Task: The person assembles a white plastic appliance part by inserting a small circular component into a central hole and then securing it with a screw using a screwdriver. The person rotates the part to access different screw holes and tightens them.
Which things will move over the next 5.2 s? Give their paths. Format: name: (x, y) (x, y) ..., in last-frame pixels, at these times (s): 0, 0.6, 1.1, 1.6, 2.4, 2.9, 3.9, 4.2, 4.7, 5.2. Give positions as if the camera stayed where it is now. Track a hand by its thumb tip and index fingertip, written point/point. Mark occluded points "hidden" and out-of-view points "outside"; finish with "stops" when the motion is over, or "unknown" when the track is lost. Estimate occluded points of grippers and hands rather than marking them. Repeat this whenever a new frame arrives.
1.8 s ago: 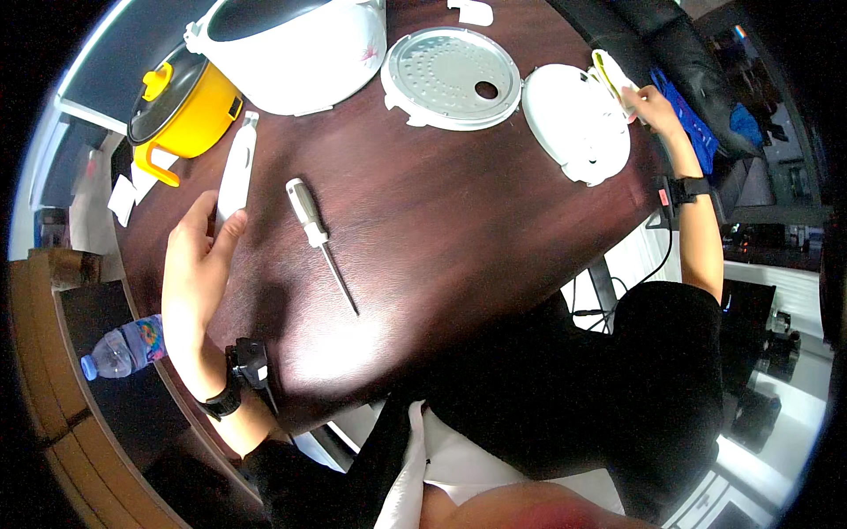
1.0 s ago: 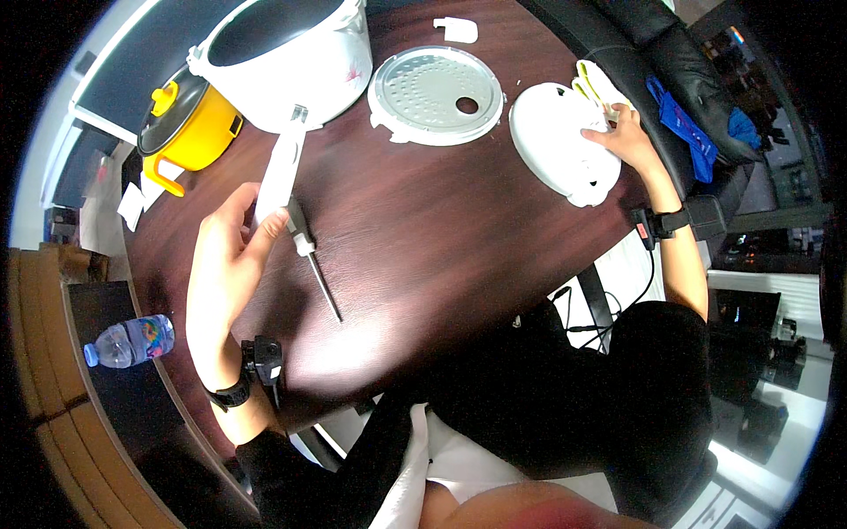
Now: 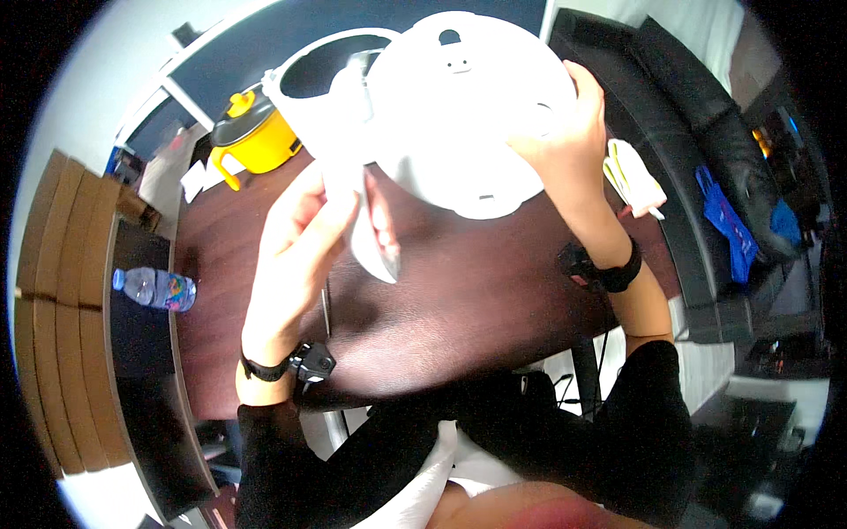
white plastic cooker lid: (471, 114) (409, 122) (410, 111) (401, 120) (361, 161) (338, 163) (352, 157) (432, 113) (432, 147) (438, 162)
white plastic lid handle: (351, 165) (360, 154) (353, 145) (332, 145) hidden hidden hidden (377, 132) (379, 166) (381, 177)
left hand: (348, 192)/(372, 183) (351, 156)/(379, 155) (357, 167)/(373, 152) (349, 173)/(348, 141) (368, 176)/(358, 134) (366, 180)/(353, 140) unknown
right hand: (508, 124)/(566, 65) (424, 133)/(492, 53) (469, 98)/(482, 101) (423, 207)/(435, 198) (419, 263)/(414, 252) (411, 267)/(409, 244) (444, 261)/(476, 204) (517, 85)/(484, 94) (472, 99)/(447, 102) (479, 99)/(445, 97)

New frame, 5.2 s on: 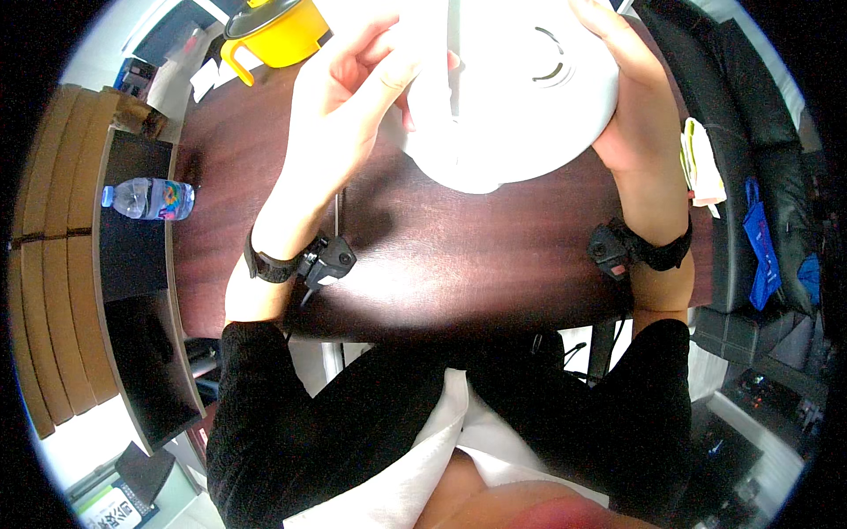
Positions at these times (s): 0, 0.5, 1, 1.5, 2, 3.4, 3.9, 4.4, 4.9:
white plastic cooker lid: (503, 77) (489, 74) (503, 60) (517, 20) outside (462, 2) (424, 61) (500, 75) (522, 81)
white plastic lid handle: (431, 77) (423, 83) (394, 63) (416, 43) (421, 22) (415, 22) (468, 133) (495, 150) (514, 151)
left hand: (405, 49)/(416, 20) (427, 72)/(423, 72) (395, 48)/(421, 40) (426, 84)/(432, 43) (440, 101)/(438, 45) (385, 50)/outside (425, 120)/outside (441, 172)/(462, 57) (457, 165)/(456, 72)
right hand: (589, 13)/outside (539, 37)/(514, 12) (564, 16)/(522, 12) (561, 63)/(542, 59) (568, 120)/(568, 105) (621, 4)/outside (464, 180)/(488, 112) (485, 183)/(514, 150) (493, 177)/(522, 148)

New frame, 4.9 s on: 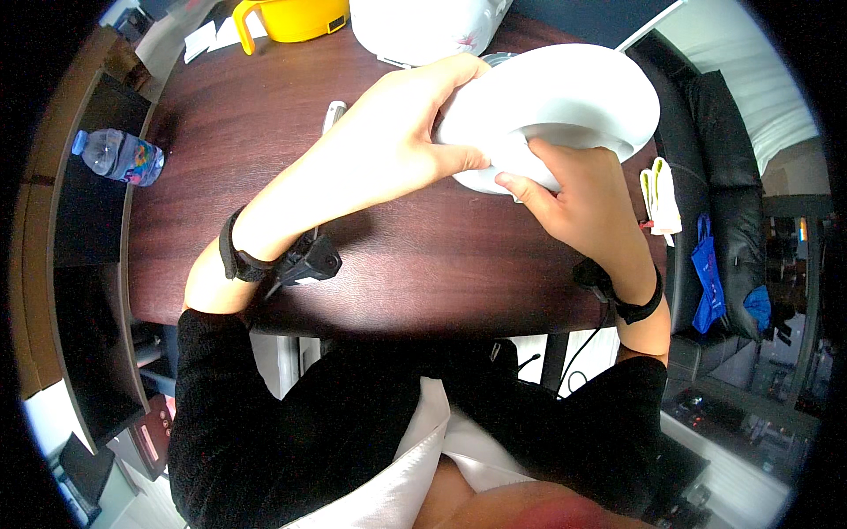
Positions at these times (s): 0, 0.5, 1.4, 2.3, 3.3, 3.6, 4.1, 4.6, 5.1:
white plastic cooker lid: (548, 106) (550, 101) (474, 142) (446, 159) (507, 119) (512, 113) (516, 108) (517, 108) (527, 107)
white plastic lid handle: (527, 164) (529, 155) (491, 140) (495, 138) hidden hidden hidden hidden hidden
left hand: (476, 167)/(493, 83) (486, 157)/(500, 69) (434, 113)/(444, 58) (434, 65)/(418, 49) (493, 141)/(521, 82) (498, 137)/(515, 89) (504, 132)/(529, 71) (506, 137)/(532, 83) (512, 143)/(526, 83)
right hand: (502, 184)/(529, 163) (501, 175)/(537, 154) (493, 171)/(485, 150) (487, 150)/(482, 156) (562, 94)/(496, 80) (564, 98)/(498, 91) (568, 104)/(507, 82) (537, 113)/(500, 92) (545, 106)/(507, 95)

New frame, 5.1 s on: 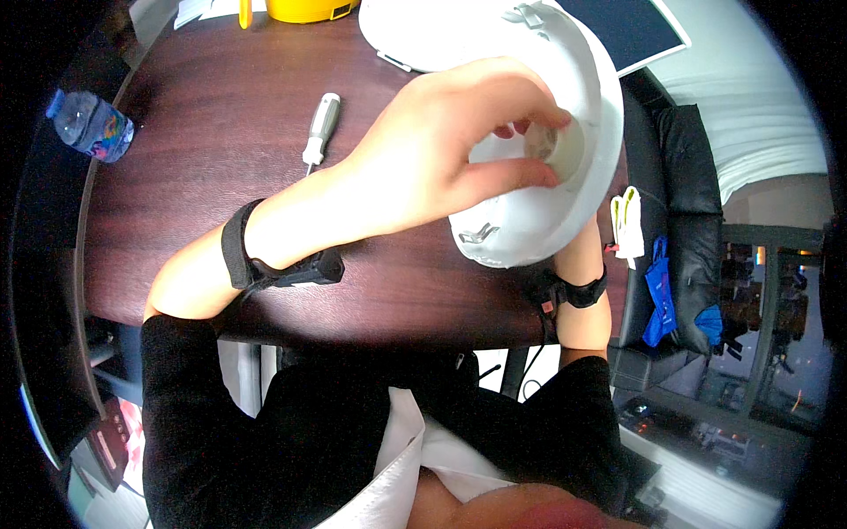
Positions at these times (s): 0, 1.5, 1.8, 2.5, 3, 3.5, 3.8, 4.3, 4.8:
white plastic cooker lid: (537, 135) (538, 137) (539, 144) (535, 117) (525, 105) (515, 101) (523, 99) (521, 94) (529, 103)
white plastic lid handle: hidden hidden hidden (590, 109) (592, 127) (570, 131) (564, 125) (571, 120) (609, 124)
left hand: (529, 172)/(557, 118) (533, 175)/(556, 117) (537, 191)/(557, 134) (515, 165)/(542, 97) (477, 158)/(483, 99) (444, 50)/(453, 43) (496, 87)/(484, 58) (485, 116)/(463, 59) (471, 84)/(483, 70)
right hand: (549, 134)/(509, 115) (546, 157)/(512, 124) (547, 156)/(514, 123) (559, 157)/(548, 109) (544, 175)/(554, 115) (558, 126)/(543, 103) (540, 136)/(547, 101) (540, 145)/(565, 109) (554, 145)/(572, 126)

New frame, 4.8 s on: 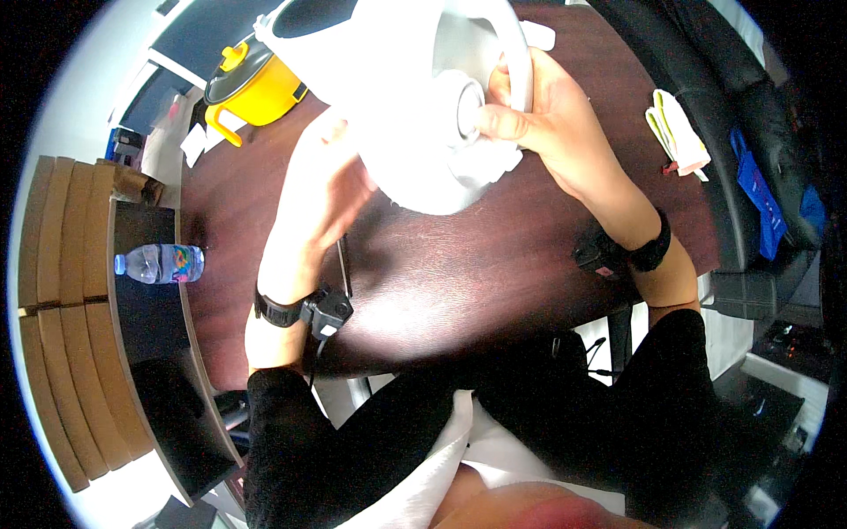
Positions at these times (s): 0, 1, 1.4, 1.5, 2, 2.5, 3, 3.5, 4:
white plastic cooker lid: (426, 95) (488, 131) (481, 144) (479, 145) (484, 161) (473, 149) (460, 139) (431, 129) (443, 134)
white plastic lid handle: (516, 53) hidden hidden hidden hidden hidden hidden (489, 97) (517, 102)
left hand: (354, 127)/(383, 93) (452, 186)/(455, 112) (459, 197)/(446, 133) (459, 200)/(447, 139) (462, 208)/(448, 148) (461, 206)/(449, 128) (446, 191)/(436, 126) (423, 181)/(424, 121) (413, 183)/(424, 140)
right hand: (470, 116)/(491, 80) (516, 97)/(459, 101) (523, 90)/(452, 113) (529, 95)/(451, 114) (517, 126)/(446, 130) (512, 113)/(435, 126) (494, 105)/(432, 125) (485, 125)/(450, 121) (496, 165)/(463, 129)

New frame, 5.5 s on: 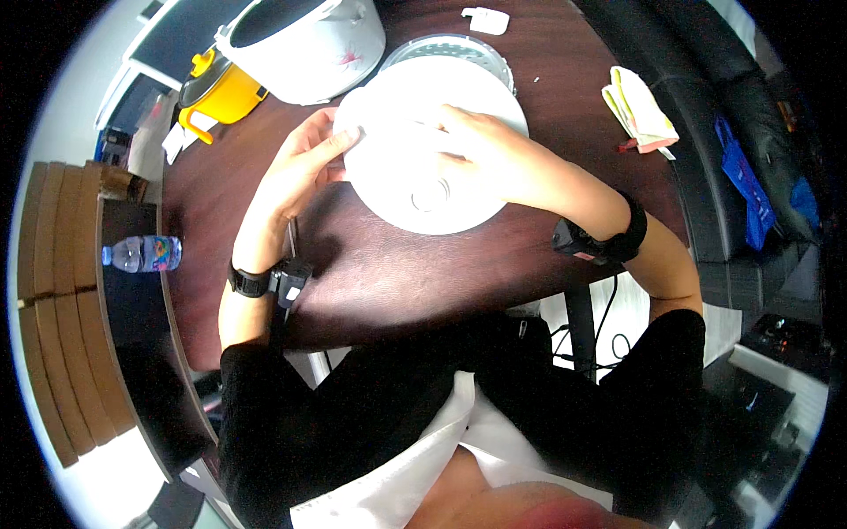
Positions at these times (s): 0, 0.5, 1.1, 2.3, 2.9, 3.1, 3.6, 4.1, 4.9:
white plastic cooker lid: (429, 143) (426, 168) (422, 168) (425, 168) (423, 169) (418, 169) (392, 145) (382, 190) (346, 208)
white plastic lid handle: (431, 132) (422, 148) (418, 145) (420, 143) (422, 145) (422, 150) (395, 166) hidden hidden
left hand: (355, 129)/(361, 121) (354, 138)/(361, 131) (353, 132)/(361, 130) (355, 134)/(366, 133) (355, 134)/(363, 132) (351, 134)/(360, 133) (313, 140)/(316, 114) (294, 219)/(300, 203) (275, 260)/(275, 243)
right hand: (430, 160)/(432, 131) (431, 161)/(424, 156) (426, 150)/(427, 153) (416, 154)/(428, 158) (424, 139)/(430, 152) (440, 121)/(441, 148) (467, 146)/(466, 93) (450, 250)/(440, 239) (495, 164)/(501, 156)

